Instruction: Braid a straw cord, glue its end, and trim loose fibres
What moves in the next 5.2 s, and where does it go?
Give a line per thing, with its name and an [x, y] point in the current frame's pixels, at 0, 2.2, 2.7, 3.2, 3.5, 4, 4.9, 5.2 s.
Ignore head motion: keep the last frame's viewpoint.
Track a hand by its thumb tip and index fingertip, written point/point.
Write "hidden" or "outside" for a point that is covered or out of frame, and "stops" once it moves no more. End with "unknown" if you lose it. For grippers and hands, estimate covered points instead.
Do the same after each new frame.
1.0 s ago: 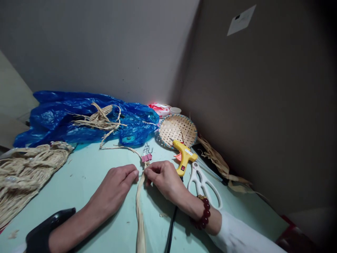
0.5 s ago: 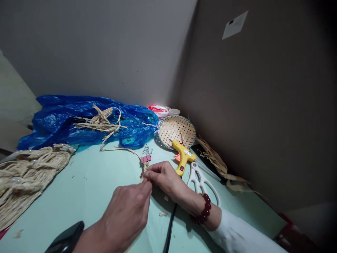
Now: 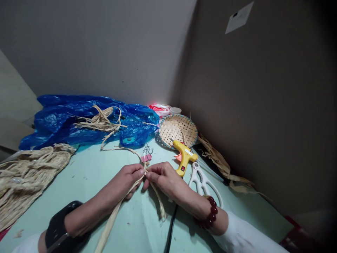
braided straw cord with pink binder clip: [146, 171] [133, 171] [135, 170] [135, 170] [136, 170] [142, 170] [143, 171] [145, 174]
left hand: [150, 168]/[146, 181] [135, 166]/[125, 177] [139, 171]/[130, 177] [139, 170]/[133, 178] [140, 169]/[135, 178] [139, 174]/[136, 191] [143, 168]/[145, 173] [145, 172]/[144, 179]

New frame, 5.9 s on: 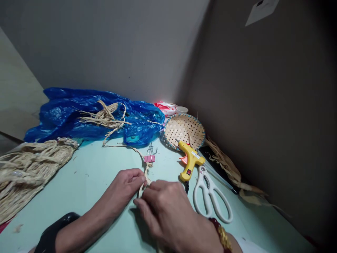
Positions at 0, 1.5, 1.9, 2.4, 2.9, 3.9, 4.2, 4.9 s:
left hand: [148, 179]/[145, 188] [147, 172]/[146, 181] [152, 178]/[150, 182] [152, 181]/[145, 192] [153, 181]/[149, 191] [152, 207]/[153, 216] [152, 182]/[148, 191] [150, 187]/[141, 199]
right hand: [144, 199]/[144, 198] [150, 179]/[146, 192] [155, 182]/[154, 193] [160, 194]/[154, 197] [151, 181]/[153, 187] [149, 185]/[155, 199] [151, 184]/[146, 203] [158, 203]/[151, 204]

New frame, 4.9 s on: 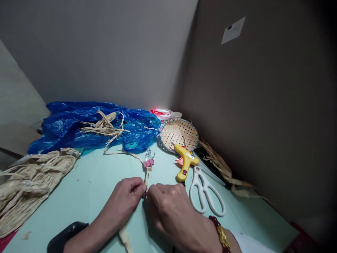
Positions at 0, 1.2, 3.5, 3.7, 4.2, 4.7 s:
braided straw cord with pink binder clip: [146, 181] [146, 184] [138, 184] [143, 185] [147, 186] [147, 184]
left hand: [149, 188]/[141, 199] [146, 190]/[143, 208] [141, 200]/[143, 196] [146, 194]/[147, 190] [144, 190]/[143, 200] [150, 215]/[157, 213]
right hand: [156, 203]/[151, 204] [151, 188]/[151, 195] unknown

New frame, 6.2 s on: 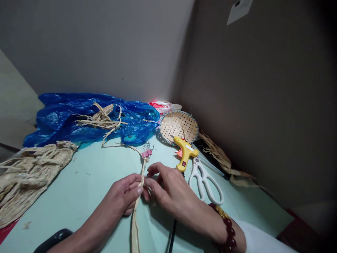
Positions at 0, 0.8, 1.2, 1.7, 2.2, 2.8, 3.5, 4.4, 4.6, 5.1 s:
left hand: [149, 186]/[146, 188] [146, 188]/[143, 185] [149, 188]/[143, 192] [141, 191]/[142, 200] [146, 214]/[151, 199] [149, 180]/[146, 191] [149, 188]/[143, 197] [146, 190]/[145, 205] [146, 190]/[143, 207] [145, 208]/[147, 215]
right hand: [148, 181]/[147, 184] [143, 185]/[144, 194] [143, 185]/[145, 192] [149, 187]/[149, 189] [145, 187]/[148, 186] [144, 187]/[148, 189] [145, 198]/[146, 204] [146, 189]/[142, 199] [145, 188]/[144, 197] [149, 189]/[146, 195]

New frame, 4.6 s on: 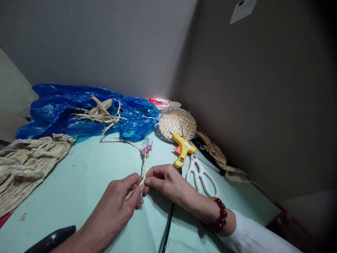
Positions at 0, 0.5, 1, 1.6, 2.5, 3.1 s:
left hand: [145, 184]/[142, 199] [144, 200]/[146, 207] [151, 210]/[149, 218] [148, 182]/[145, 189] [147, 183]/[139, 192] [145, 186]/[141, 197]
right hand: [145, 181]/[143, 190] [148, 183]/[145, 188] [146, 181]/[149, 181] [151, 183]/[154, 195] [147, 187]/[144, 186] [144, 184]/[141, 185]

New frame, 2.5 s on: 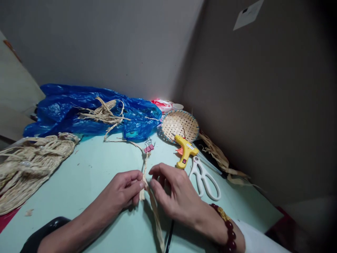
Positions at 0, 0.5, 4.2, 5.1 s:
braided straw cord with pink binder clip: [144, 176] [145, 178] hidden [136, 178]
bundle of loose straw strips: [219, 157] [219, 157] [141, 206] [175, 176]
single long straw strip: hidden hidden [138, 166] [133, 174]
right hand: [151, 187]/[148, 186] [148, 184]/[145, 185] [148, 183]/[152, 185] [169, 185]/[164, 205]

